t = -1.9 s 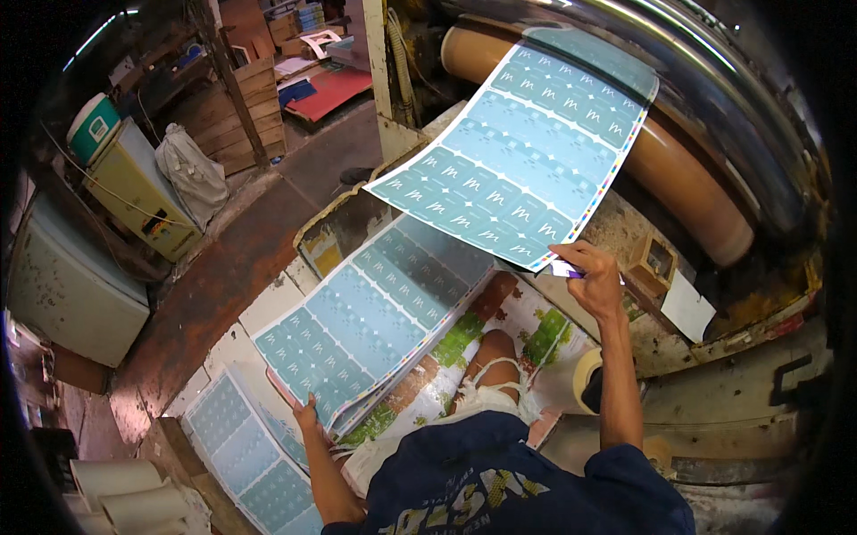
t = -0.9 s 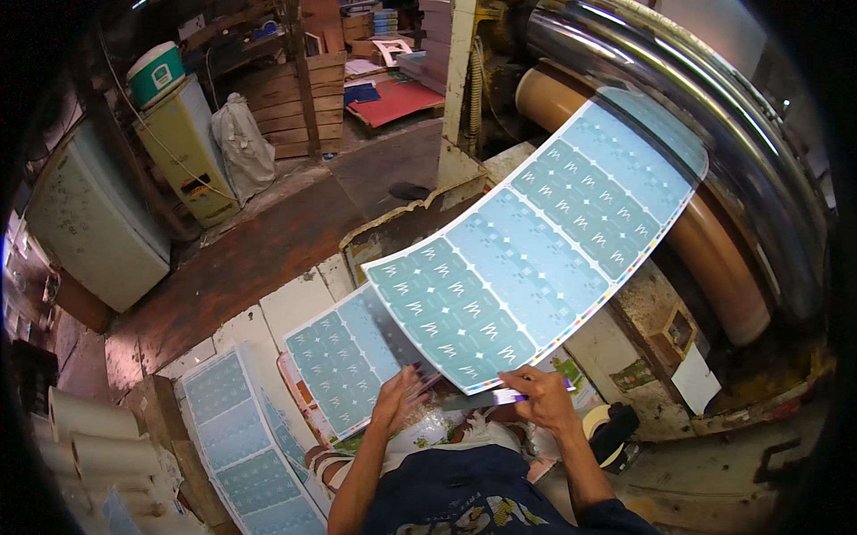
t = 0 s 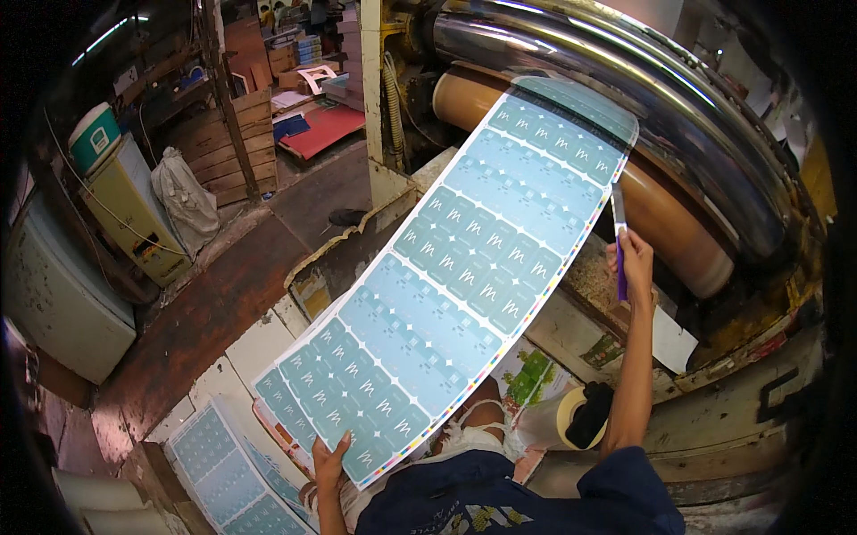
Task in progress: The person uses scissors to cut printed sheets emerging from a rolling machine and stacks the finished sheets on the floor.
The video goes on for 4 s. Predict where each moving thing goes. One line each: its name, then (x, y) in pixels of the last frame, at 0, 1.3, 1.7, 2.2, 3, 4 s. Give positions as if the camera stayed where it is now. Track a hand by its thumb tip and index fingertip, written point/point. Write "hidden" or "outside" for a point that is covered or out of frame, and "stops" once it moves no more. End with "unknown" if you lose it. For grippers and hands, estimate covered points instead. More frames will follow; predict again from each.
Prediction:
purple-handled knife: (620, 238) (583, 232) (495, 324) (465, 365) (462, 418) (472, 363)
blue-green printed sheet: (449, 288) (388, 355) (324, 400) (347, 376) (348, 380) (287, 420)
blue-green printed sheet: (560, 134) (555, 156) (473, 261) (445, 291) (440, 323) (425, 320)
left hand: (349, 436)/(339, 424) (297, 505)/(287, 493) (265, 499)/(259, 495) (288, 454)/(270, 446) (322, 482)/(292, 459) (362, 435)/(356, 424)
right hand: (621, 231)/(612, 231) (594, 243)/(584, 226) (497, 339)/(493, 328) (470, 384)/(471, 361) (462, 423)/(454, 406) (479, 375)/(474, 371)

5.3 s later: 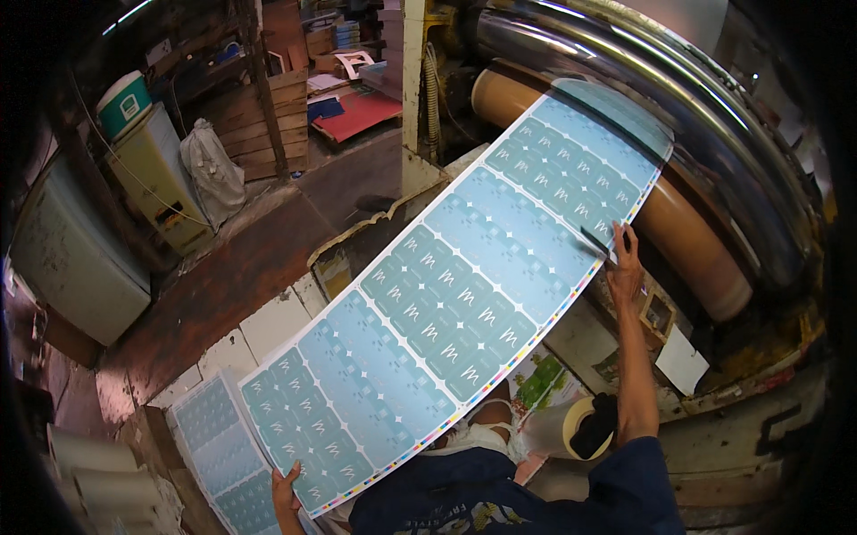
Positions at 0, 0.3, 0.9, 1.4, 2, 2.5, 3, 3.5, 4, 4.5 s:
purple-handled knife: (604, 249) (600, 251) (540, 321) (520, 338) (555, 338) (587, 330) (585, 310) (596, 294) (704, 130) (690, 117)
blue-green printed sheet: (408, 334) (396, 352) (356, 365) (365, 345) (384, 321) (341, 353) (341, 353) hidden hidden hidden
blue-green printed sheet: (578, 160) (575, 175) (520, 225) (516, 214) (566, 174) (573, 164) (584, 169) (601, 145) (589, 157) (587, 162)
left hand: (299, 466)/(290, 457) (287, 475)/(278, 466) (277, 443)/(268, 440) (296, 420)/(270, 406) (358, 426)/(304, 389) (473, 308)/(443, 288) (464, 264)/(459, 271) (521, 254)/(485, 253) (488, 259)/(456, 257) (527, 228)/(492, 232)
right hand: (615, 259)/(619, 224) (611, 264)/(598, 239) (547, 334)/(541, 310) (529, 353)/(519, 325) (556, 345)/(540, 314) (583, 338)/(570, 301) (587, 323)/(572, 292) (615, 301)/(589, 288) (705, 122)/(698, 126) (688, 124)/(689, 115)

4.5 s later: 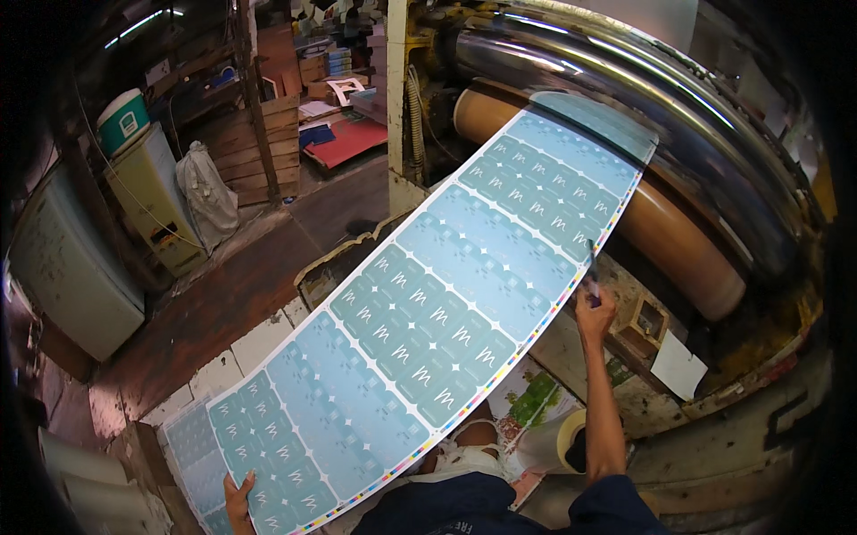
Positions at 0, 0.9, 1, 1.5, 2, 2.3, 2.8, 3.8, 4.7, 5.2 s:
purple-handled knife: (592, 274) (414, 386) (358, 429) (274, 522) (265, 527) (261, 527) (246, 528) (450, 431) (311, 491) (304, 499)
blue-green printed sheet: (395, 358) (282, 446) (267, 450) (240, 463) (226, 471) (229, 472) (198, 484) hidden hidden hidden
blue-green printed sheet: (556, 181) (457, 259) (411, 297) (293, 429) (287, 445) (285, 452) (289, 447) (315, 433) (243, 483) (246, 471)
blue-green printed sheet: hidden hidden hidden hidden hidden hidden hidden (419, 334) (282, 445) (271, 450)
left hand: (248, 476)/(240, 466) (213, 503)/(209, 499) (217, 501)/(213, 496) (206, 482)/(202, 476) (217, 512)/(194, 498) (222, 514)/(198, 495) (217, 499)/(236, 497) (234, 507)/(233, 498) (196, 523)/(195, 517) (209, 506)/(207, 500)
right hand: (581, 287)/(591, 270) (413, 401)/(405, 387) (359, 442)/(355, 431) (264, 514)/(271, 516) (255, 519)/(263, 525) (250, 524)/(253, 518) (239, 530)/(240, 522) (450, 428)/(451, 419) (324, 506)/(307, 490) (307, 505)/(299, 494)

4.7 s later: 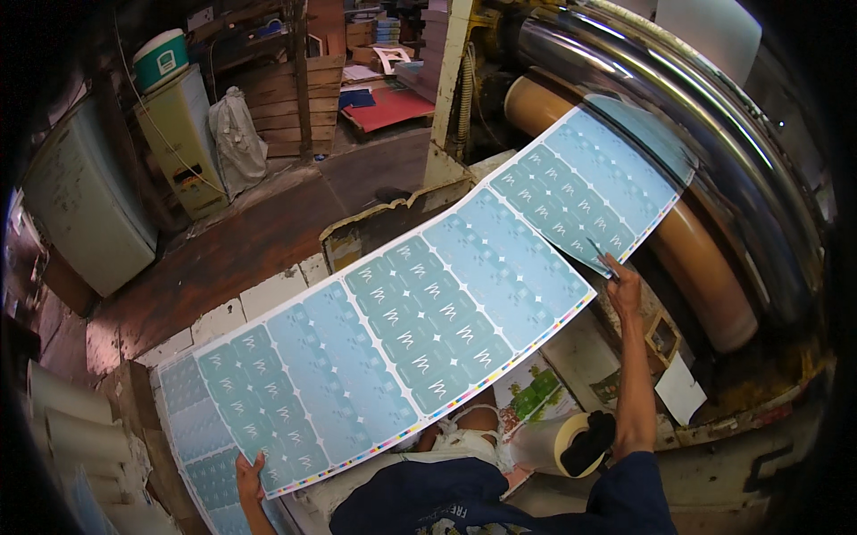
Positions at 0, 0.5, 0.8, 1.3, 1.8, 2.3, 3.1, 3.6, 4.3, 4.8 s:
purple-handled knife: (604, 261) (584, 287) (556, 311) (543, 338) (500, 353) (496, 378) (679, 209) (651, 237) (651, 220) (662, 204)
blue-green printed sheet: (386, 350) (373, 345) (380, 331) (370, 327) (352, 332) (345, 316) (345, 316) hidden hidden hidden
blue-green printed sheet: (589, 187) (574, 194) (546, 214) (540, 231) (534, 222) (564, 212) (546, 226) (495, 266) (451, 298) (403, 328)
blue-green printed sheet: hidden hidden hidden hidden hidden hidden (657, 116) (657, 116) (631, 149) (631, 146)
left hand: (260, 454)/(254, 441) (280, 422)/(274, 413) (294, 401)/(278, 390) (316, 433)/(274, 399) (311, 429)/(273, 399) (441, 334)/(451, 342) (433, 347)/(423, 341) (353, 407)/(345, 393) (312, 433)/(303, 418) (277, 445)/(270, 437)
right hand: (614, 284)/(605, 255) (581, 301)/(577, 280) (533, 317)/(537, 302) (521, 329)/(522, 324) (488, 363)/(488, 353) (486, 383)/(484, 360) (679, 212)/(674, 213) (653, 235)/(647, 241) (665, 217)/(669, 202) (668, 213)/(661, 194)

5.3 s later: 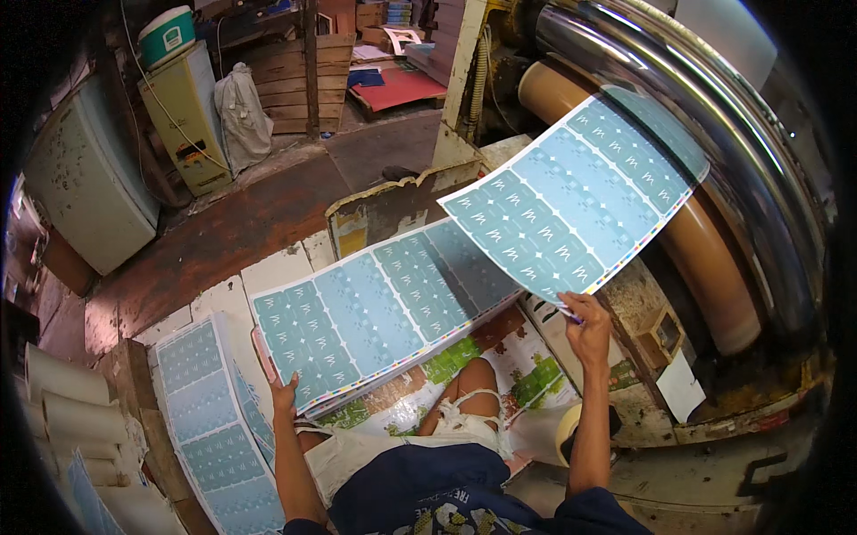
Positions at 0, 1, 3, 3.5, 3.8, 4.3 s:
purple-handled knife: (568, 314) (506, 351) (636, 240) (642, 241) (639, 230) (582, 273)
blue-green printed sheet: (388, 305) (378, 304) (303, 272) hidden hidden hidden
blue-green printed sheet: (578, 201) (588, 206) (481, 271) (447, 284) (408, 294) (427, 280)
blue-green printed sheet: hidden hidden (633, 156) (629, 164) (634, 159) (611, 186)
left hand: (296, 374)/(289, 367) (336, 397)/(300, 358) (311, 406)/(305, 389) (284, 411)/(277, 395) (270, 412)/(263, 398) (314, 356)/(306, 345)
right hand: (574, 313)/(565, 293) (529, 360)/(517, 336) (654, 251)/(659, 226) (649, 248)/(644, 233) (642, 249)/(642, 243) (578, 281)/(581, 288)

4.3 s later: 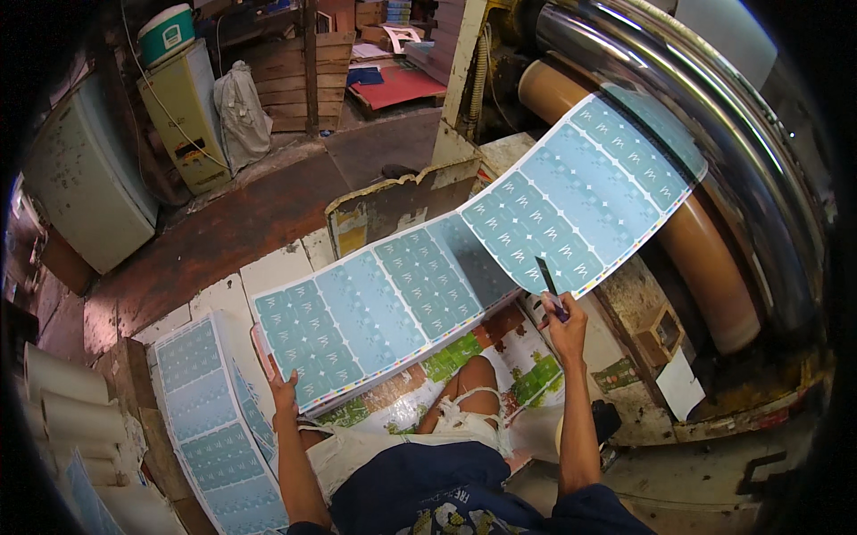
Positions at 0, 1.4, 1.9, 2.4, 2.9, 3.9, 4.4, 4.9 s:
purple-handled knife: (552, 290) (425, 387) (451, 356) (666, 247) (659, 250) (637, 223) (560, 299) (539, 336)
blue-green printed sheet: (388, 308) (339, 310) (339, 310) (339, 310) hidden hidden hidden hidden
blue-green printed sheet: (583, 198) (545, 243) (524, 249) (480, 266) (454, 284) (378, 326) (378, 313) (384, 313)
blue-green printed sheet: hidden hidden hidden (633, 150) (633, 150) (633, 160) (584, 210) (573, 235)
left hand: (297, 373)/(289, 362) (384, 361)/(377, 359) (393, 358)/(389, 344) (339, 383)/(334, 366) (310, 403)/(304, 384) (256, 419)/(251, 410) (276, 383)/(270, 375) (318, 409)/(284, 373)
right hand: (547, 299)/(551, 306) (450, 393)/(443, 374) (462, 375)/(460, 366) (666, 248)/(660, 249) (639, 259)/(645, 254) (632, 235)/(635, 235) (556, 306)/(561, 314) (532, 344)/(535, 350)

